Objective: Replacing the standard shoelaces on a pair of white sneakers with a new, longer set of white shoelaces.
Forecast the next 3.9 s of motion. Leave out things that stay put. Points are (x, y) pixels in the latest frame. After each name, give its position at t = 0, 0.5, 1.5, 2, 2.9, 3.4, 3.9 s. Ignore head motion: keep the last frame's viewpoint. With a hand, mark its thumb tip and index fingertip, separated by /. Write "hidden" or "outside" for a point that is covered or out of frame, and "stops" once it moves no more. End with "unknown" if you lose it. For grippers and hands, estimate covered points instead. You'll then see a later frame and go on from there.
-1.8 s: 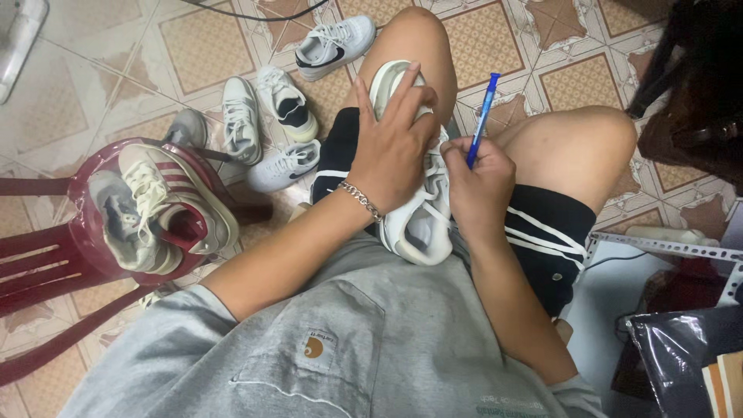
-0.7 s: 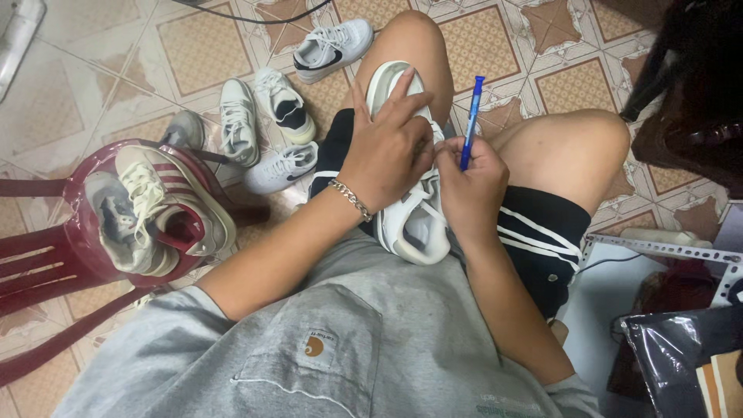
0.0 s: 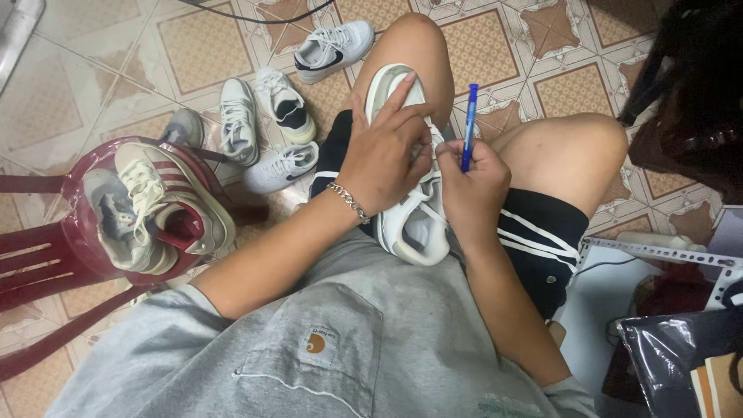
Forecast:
white and grey sneaker: (416, 192) (420, 189) (407, 186) (407, 179) (408, 162) stops
white shoelace: (430, 174) (430, 174) (422, 148) (417, 159) (345, 117) (300, 137) (278, 147)
blue pen: (469, 127) (475, 128) (467, 134) (467, 142) (486, 142) (488, 142) (481, 138)
left hand: (423, 150)/(422, 148) (425, 136)/(434, 129) (421, 143)/(418, 144) (413, 151)/(407, 158) (161, 50)/(173, 54) unknown
right hand: (444, 147)/(445, 153) (447, 150)/(444, 153) (416, 161)/(453, 132) (420, 177)/(449, 137) (440, 170)/(470, 140) (444, 176)/(476, 136) (434, 165)/(458, 139)

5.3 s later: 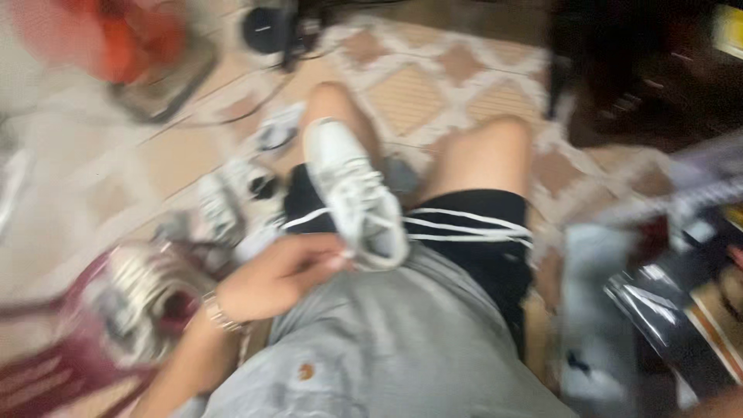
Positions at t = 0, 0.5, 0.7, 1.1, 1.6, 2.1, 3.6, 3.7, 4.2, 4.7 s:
white and grey sneaker: (355, 193) (355, 193) (355, 193) (355, 193) (355, 193) (340, 176) (349, 189) (350, 190) (345, 192) (334, 192)
white shoelace: (362, 203) (354, 198) (369, 222) (357, 153) (354, 154) (329, 188) (343, 180) (343, 180) (335, 184) (320, 192)
left hand: (342, 263)/(352, 270) (377, 275)/(380, 284) (316, 244)/(330, 256) (281, 215)/(288, 225) (319, 195)/(318, 186) (331, 191)/(325, 175) (344, 185)/(330, 179) (344, 185)/(330, 180) (328, 191)/(322, 191) (333, 220)/(302, 194)

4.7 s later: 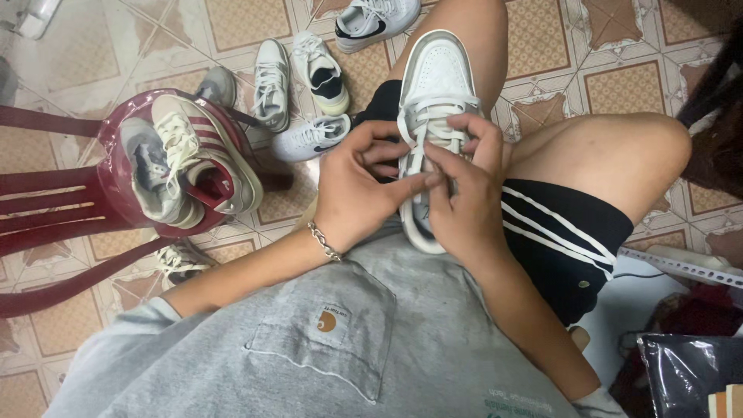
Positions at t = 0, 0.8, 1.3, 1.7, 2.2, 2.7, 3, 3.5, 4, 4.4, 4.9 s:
white and grey sneaker: (438, 137) (426, 135) (442, 136) (441, 134) (445, 121) (451, 146) (458, 157) (444, 153) (440, 147) stops
white shoelace: (427, 134) (401, 132) (441, 133) (437, 124) (442, 124) (461, 141) (465, 144) (337, 99) (322, 123) (447, 125) (447, 125)
left hand: (430, 176)/(404, 128) (383, 167)/(350, 140) (436, 145)/(419, 112) (426, 137)/(408, 111) (435, 156)/(437, 154) (441, 186)/(454, 177) (444, 186)/(434, 186) outside outside/(46, 12) (426, 137)/(426, 131) (422, 146)/(421, 141)
right hand: (427, 163)/(423, 148) (406, 175)/(400, 165) (426, 164)/(441, 156) (430, 155)/(450, 142) (450, 154)/(454, 162) (463, 184)/(461, 179) (465, 194)/(460, 185) (461, 173)/(475, 160) (461, 158)/(473, 146) (446, 154)/(455, 138) (444, 155)/(451, 138)

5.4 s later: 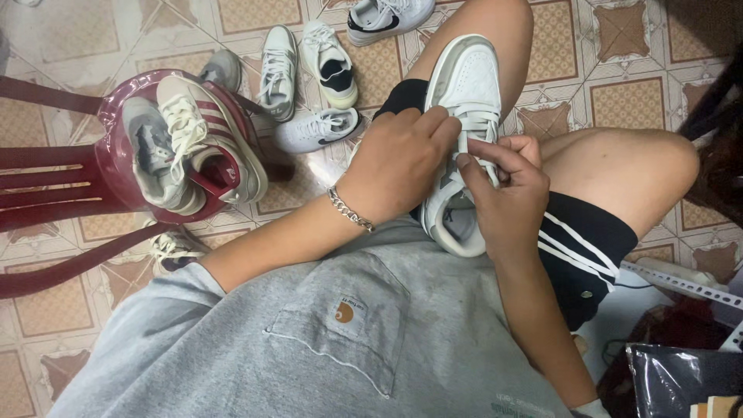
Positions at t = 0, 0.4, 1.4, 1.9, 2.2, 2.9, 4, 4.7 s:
white shoelace: (474, 125) (476, 122) (464, 125) (456, 126) (447, 131) (450, 122) stops
left hand: (438, 141)/(446, 134) (446, 140)/(449, 135) (440, 137)/(443, 137) (440, 147)/(435, 146) (436, 158)/(424, 142) (435, 149)/(435, 147) stops
right hand: (459, 156)/(466, 140) (459, 155)/(467, 140) (467, 152)/(464, 138) (455, 156)/(446, 143) (455, 166)/(442, 151) (452, 146)/(452, 137) (447, 132)/(449, 134) (451, 138)/(451, 137)

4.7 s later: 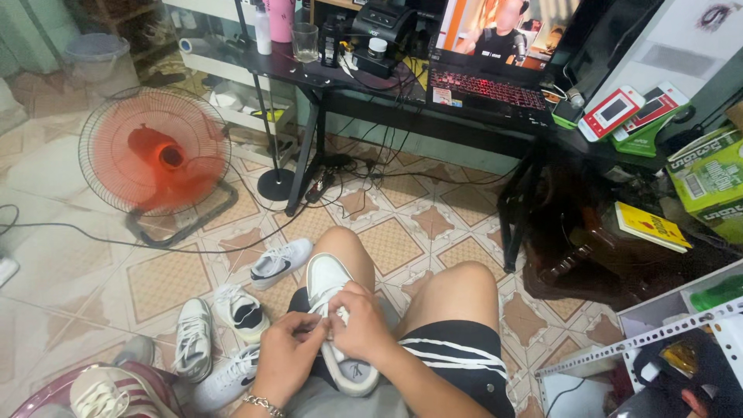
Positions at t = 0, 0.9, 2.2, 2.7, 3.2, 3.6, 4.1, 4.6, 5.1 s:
white shoelace: (326, 309) (327, 313) (337, 312) (404, 318) (376, 334) (333, 313) (347, 327) (366, 331) (392, 326)
left hand: (325, 324)/(325, 323) (328, 327)/(325, 328) (338, 330)/(313, 321) (328, 330)/(307, 319) (333, 329)/(305, 300) (337, 334)/(320, 323) (332, 335)/(316, 330) (328, 337)/(320, 315) (338, 335)/(344, 326)
right hand: (334, 317)/(333, 316) (336, 322)/(335, 320) (353, 326)/(352, 325) (549, 326)/(537, 309) (440, 314)/(450, 291) (343, 320)/(341, 314) (375, 322)/(377, 333) (426, 331)/(425, 346) (470, 337)/(456, 343)

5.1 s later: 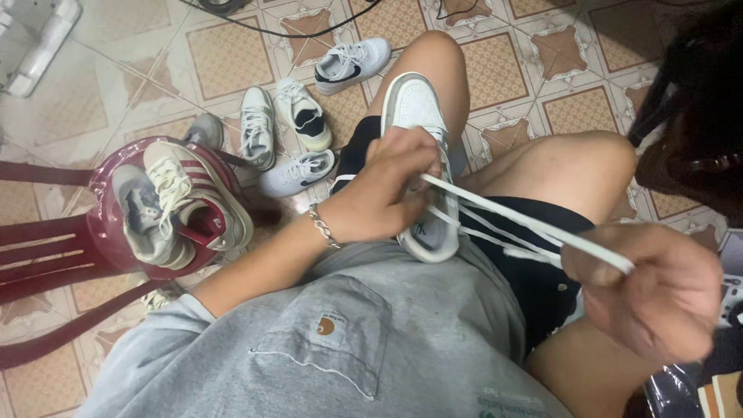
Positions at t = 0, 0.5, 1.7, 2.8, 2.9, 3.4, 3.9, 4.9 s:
white shoelace: (499, 210) (520, 165) (443, 154) (445, 159) (445, 160) (447, 158) (450, 157) (465, 166)
left hand: (414, 193)/(426, 185) (417, 94)/(395, 118) (424, 176)/(426, 175) (431, 175)/(436, 171) (433, 176)/(437, 172) (436, 177)/(440, 170) (438, 175)/(441, 173) (444, 174)/(442, 179)
right hand: (638, 280)/(598, 269) (659, 268)/(645, 266) (448, 168)/(459, 151) (456, 171)/(465, 156) (455, 171)/(468, 155) (457, 170)/(460, 167) (444, 195)/(477, 150) (459, 184)/(516, 146)

